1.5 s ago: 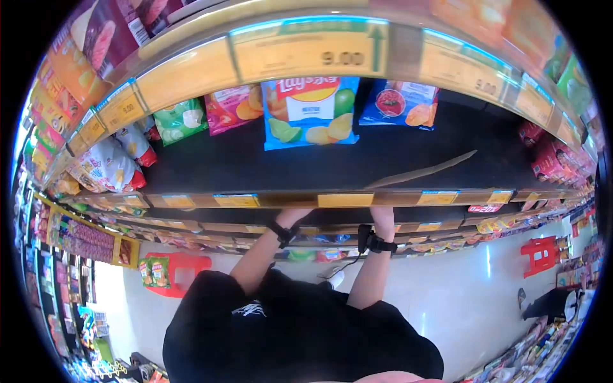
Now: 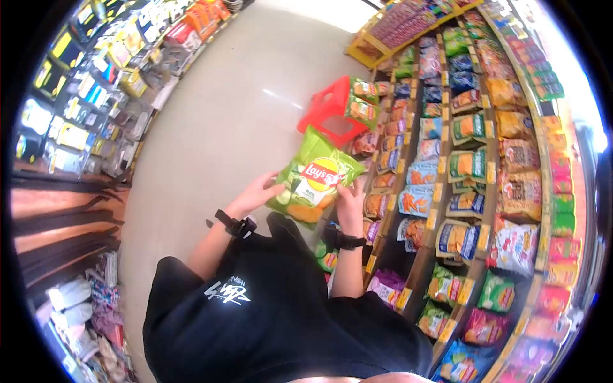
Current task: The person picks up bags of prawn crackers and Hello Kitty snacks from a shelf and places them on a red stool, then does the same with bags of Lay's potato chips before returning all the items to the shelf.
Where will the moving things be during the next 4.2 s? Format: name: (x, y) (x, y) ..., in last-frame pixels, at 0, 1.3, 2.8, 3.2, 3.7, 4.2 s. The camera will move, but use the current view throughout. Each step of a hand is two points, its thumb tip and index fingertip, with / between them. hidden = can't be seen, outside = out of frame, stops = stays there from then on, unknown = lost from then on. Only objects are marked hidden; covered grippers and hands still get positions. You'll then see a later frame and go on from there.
green Lay's cucumber chip bag: (316, 177) (340, 70) (363, 89) stops
green Lay's cucumber chip bag: (362, 111) (362, 111) (362, 111) (362, 111) (362, 111) (350, 118)
left hand: (284, 182)/(285, 172) (308, 58)/(308, 62) (354, 69)/(348, 73) (358, 74)/(351, 76) (346, 77)/(343, 81) (339, 102)/(335, 103)
right hand: (341, 182)/(350, 167) (375, 81)/(374, 82) (384, 111)/(381, 112) (364, 139)/(365, 140) (366, 134)/(365, 134) (358, 139)/(356, 140)

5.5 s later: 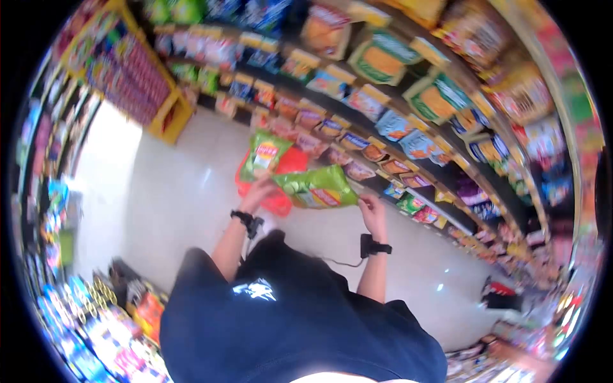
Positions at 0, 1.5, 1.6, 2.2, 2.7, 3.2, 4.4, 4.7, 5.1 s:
green Lay's cucumber chip bag: (317, 189) (481, 271) (490, 262) (507, 211) (502, 187) hidden hidden hidden hidden
left hand: (275, 185)/(278, 179) (454, 252)/(455, 253) (465, 247)/(465, 247) (490, 214)/(484, 208) (504, 184)/(499, 178) (504, 186)/(501, 183) (382, 267)/(380, 263) (358, 245)/(357, 242) (321, 233)/(321, 229)
right hand: (360, 200)/(360, 196) (496, 291)/(495, 290) (505, 281)/(504, 279) (522, 215)/(521, 212) (522, 185)/(524, 183) (517, 188)/(519, 187) (430, 224)/(432, 220) (404, 182)/(406, 182) (368, 158)/(370, 161)

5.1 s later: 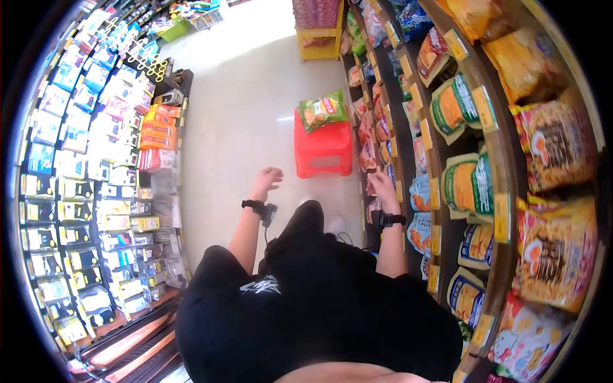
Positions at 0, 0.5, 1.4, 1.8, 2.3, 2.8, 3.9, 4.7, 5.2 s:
green Lay's cucumber chip bag: (323, 111) (323, 111) (328, 124) (358, 195) (361, 326) outside (423, 382) outside outside
left hand: (277, 168)/(282, 169) (288, 115)/(290, 119) (305, 120)/(305, 118) (333, 171)/(339, 169) (350, 297)/(356, 294) (368, 353)/(365, 351) outside (386, 373)/(388, 372) (272, 298)/(279, 295)
right hand: (369, 171)/(369, 177) (354, 126)/(353, 129) (355, 129)/(354, 130) (385, 223)/(385, 220) (359, 362)/(365, 361) outside outside (382, 380)/(384, 378) (337, 329)/(336, 326)

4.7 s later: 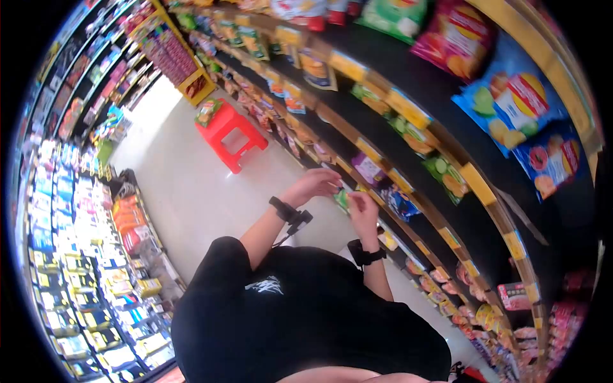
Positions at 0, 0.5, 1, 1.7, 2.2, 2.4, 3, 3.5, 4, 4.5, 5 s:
green Lay's cucumber chip bag: (208, 111) (208, 111) (208, 111) (208, 111) (208, 111) (207, 114) (198, 121) (211, 128) (238, 187) (298, 157) (353, 103)
left hand: (332, 173)/(340, 176) (197, 190)/(203, 188) (187, 192)/(193, 190) (173, 145)/(177, 147) (190, 125)/(192, 125) (194, 126)/(196, 126) (190, 132)/(195, 131) (199, 132)/(210, 132) (227, 174)/(241, 177) (271, 157)/(276, 160) (330, 110)/(337, 110)
right hand: (353, 196)/(353, 193) (242, 166)/(242, 166) (216, 141)/(217, 142) (219, 104)/(219, 105) (222, 104)/(225, 102) (219, 109)/(223, 104) (203, 118)/(207, 116) (211, 145)/(216, 141) (252, 223)/(260, 216) (333, 180)/(343, 179) (393, 106)/(405, 103)

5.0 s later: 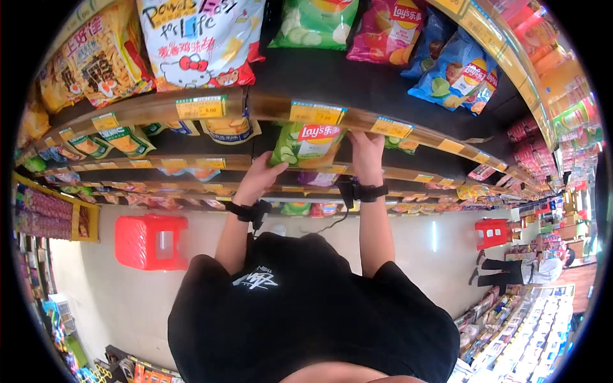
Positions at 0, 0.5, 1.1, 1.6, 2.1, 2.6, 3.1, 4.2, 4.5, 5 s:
left hand: (286, 163)/(284, 156) (287, 135)/(281, 135) (275, 163)/(275, 166) (274, 316)/(272, 315) (255, 321)/(255, 319) (250, 348)/(252, 346) (213, 331)/(216, 330) (92, 151)/(93, 146) (76, 140)/(76, 134) (99, 101)/(90, 70)
right hand: (354, 125)/(361, 114) (338, 133)/(341, 119) (377, 179)/(376, 169) (346, 243)/(342, 241) (290, 264)/(288, 263) (229, 308)/(226, 303) (154, 268)/(153, 262) (136, 127)/(140, 124) (110, 106)/(113, 99) (129, 79)/(146, 58)

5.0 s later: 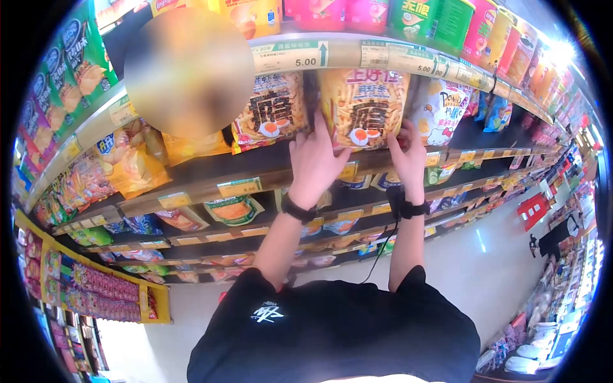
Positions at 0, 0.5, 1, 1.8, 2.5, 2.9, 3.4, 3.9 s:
yellow prawn cracker bag: (364, 105) (363, 124) (294, 268) (246, 360) (232, 328) (237, 325) stops
left hand: (345, 147)/(321, 113) (345, 163)/(327, 143) (294, 305)/(274, 294) (247, 375)/(252, 371) (248, 345)/(244, 344) (253, 342)/(249, 344) (229, 368)/(231, 365) (224, 343)/(227, 339)
right hand: (392, 133)/(402, 120) (401, 155)/(396, 138) (331, 275)/(317, 260) (264, 350)/(259, 345) (241, 315)/(241, 309) (244, 310)/(243, 306) (259, 324)/(261, 321) (300, 311)/(298, 308)

